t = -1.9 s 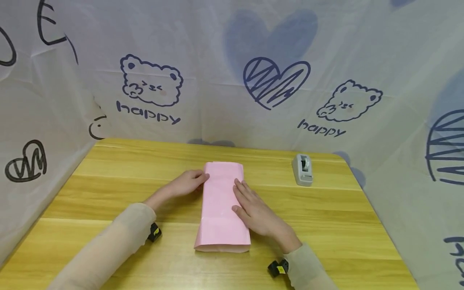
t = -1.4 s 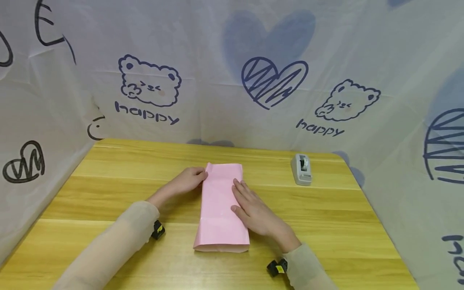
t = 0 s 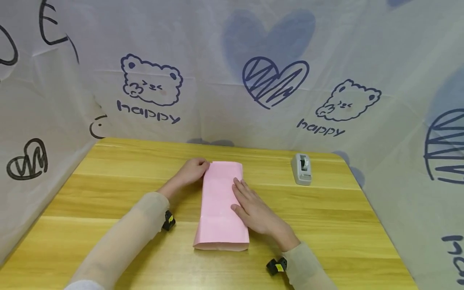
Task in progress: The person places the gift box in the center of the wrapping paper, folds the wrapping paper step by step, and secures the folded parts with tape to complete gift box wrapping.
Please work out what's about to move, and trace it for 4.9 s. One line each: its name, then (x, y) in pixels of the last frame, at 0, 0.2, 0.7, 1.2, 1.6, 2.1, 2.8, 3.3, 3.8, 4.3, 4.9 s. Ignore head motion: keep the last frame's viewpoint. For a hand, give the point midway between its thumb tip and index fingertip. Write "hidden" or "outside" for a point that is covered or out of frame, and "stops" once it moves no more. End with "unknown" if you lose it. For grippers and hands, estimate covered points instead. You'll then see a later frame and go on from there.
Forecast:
left hand: (209, 165) (207, 167) (203, 191) (201, 215) (202, 217) (202, 220) (202, 230) (200, 237) (200, 222) (222, 193) unknown

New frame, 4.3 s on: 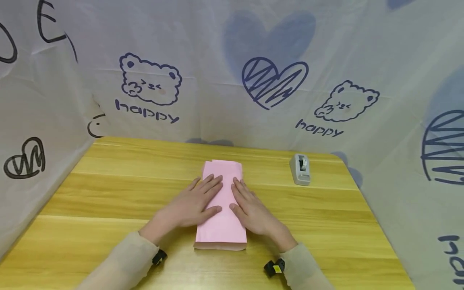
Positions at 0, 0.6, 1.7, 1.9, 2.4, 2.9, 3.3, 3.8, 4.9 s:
right hand: (231, 191) (234, 186) (301, 172) (302, 172) (302, 172) (298, 172) (298, 173) (299, 172) (299, 179)

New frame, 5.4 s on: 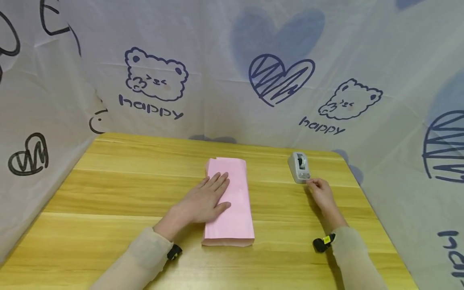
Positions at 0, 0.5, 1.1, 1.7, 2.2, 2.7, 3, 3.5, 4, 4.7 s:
piece of clear tape: (307, 180) (304, 181) (293, 189) (246, 191) (244, 190) (242, 190) (243, 191) (244, 190) (243, 190) hidden
right hand: (303, 179) (301, 182) (289, 187) (248, 188) (244, 189) (244, 191) (246, 192) (247, 191) (249, 187) (238, 198)

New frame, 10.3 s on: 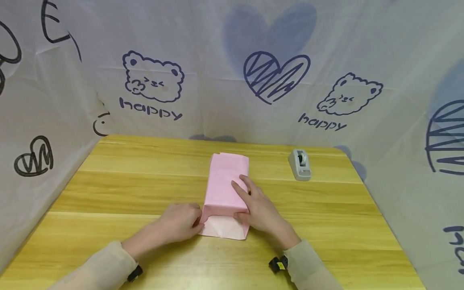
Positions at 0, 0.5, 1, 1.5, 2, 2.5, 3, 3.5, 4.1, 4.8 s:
left hand: (200, 221) (200, 226) (211, 200) (230, 195) (230, 197) unknown
right hand: (232, 195) (232, 195) (231, 197) (232, 197) (244, 202) (246, 218) (246, 217) (246, 221) (247, 231) (247, 234)

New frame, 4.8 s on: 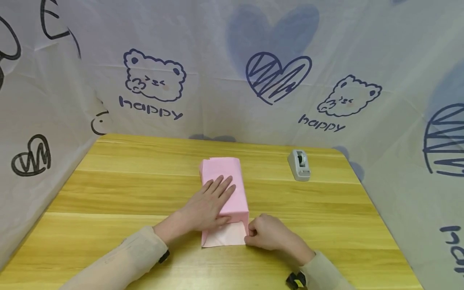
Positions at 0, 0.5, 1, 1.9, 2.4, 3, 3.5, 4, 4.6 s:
right hand: (248, 235) (251, 223) (242, 204) (235, 199) (234, 200) (236, 199) (238, 199) (246, 223) (228, 248)

